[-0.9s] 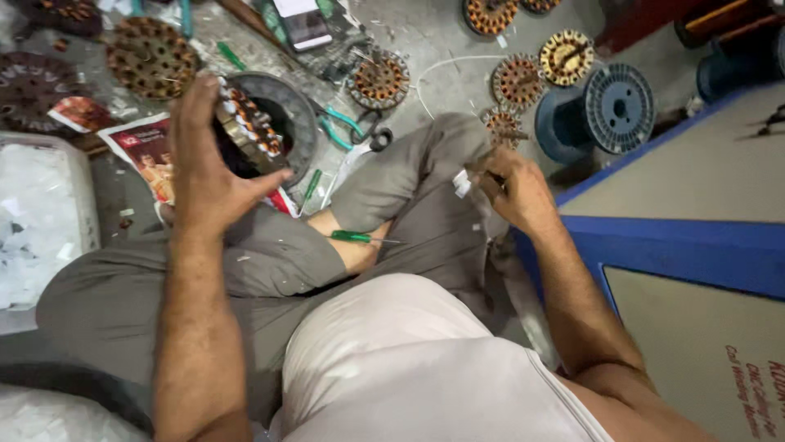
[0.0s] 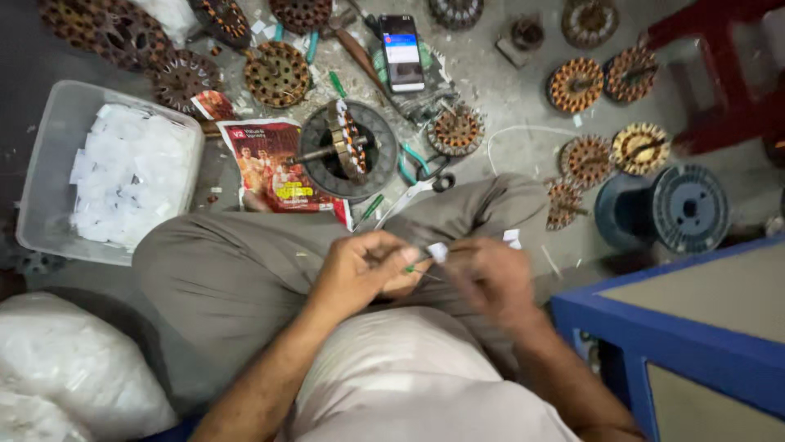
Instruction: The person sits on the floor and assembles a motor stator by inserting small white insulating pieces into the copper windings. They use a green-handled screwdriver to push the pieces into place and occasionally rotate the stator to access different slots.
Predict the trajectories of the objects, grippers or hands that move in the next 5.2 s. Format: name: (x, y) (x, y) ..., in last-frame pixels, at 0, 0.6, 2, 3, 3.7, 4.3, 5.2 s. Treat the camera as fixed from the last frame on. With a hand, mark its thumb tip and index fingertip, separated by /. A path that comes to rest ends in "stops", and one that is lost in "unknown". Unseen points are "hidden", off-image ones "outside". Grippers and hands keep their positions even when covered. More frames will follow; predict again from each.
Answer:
small white insulating piece: (438, 252) (394, 243) (341, 130) (342, 139) hidden hidden hidden
left hand: (405, 251)/(405, 247) (384, 245)/(381, 236) (336, 151)/(331, 133) (336, 146)/(331, 132) (329, 150)/(323, 141) (358, 199)/(323, 108) (355, 194)/(321, 143)
right hand: (450, 264)/(468, 265) (408, 246)/(409, 235) (356, 139)/(347, 127) (353, 141)/(348, 129) (354, 144)/(346, 134) (504, 220)/(506, 203) (519, 248)/(523, 238)

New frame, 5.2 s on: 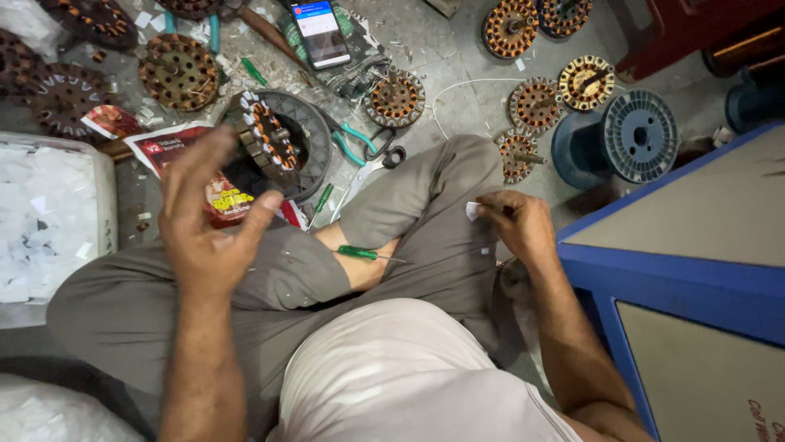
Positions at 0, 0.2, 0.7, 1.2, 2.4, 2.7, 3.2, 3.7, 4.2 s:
small white insulating piece: (472, 210) (471, 210) (382, 245) (349, 235) (259, 126) (258, 123) (268, 122) (258, 128) hidden
left hand: (283, 195)/(225, 145) (294, 222)/(279, 203) (372, 254)/(378, 246) (349, 243)/(344, 239) (260, 153)/(250, 128) (260, 151)/(248, 127) (253, 141)/(247, 125) (252, 140)/(243, 128) (252, 144)/(239, 133)
right hand: (481, 211)/(483, 200) (482, 209)/(480, 197) (398, 248)/(391, 231) (361, 239)/(361, 233) (269, 133)/(257, 122) (277, 127)/(269, 117) (287, 126)/(281, 119) (271, 132)/(264, 121) (275, 131)/(269, 121)

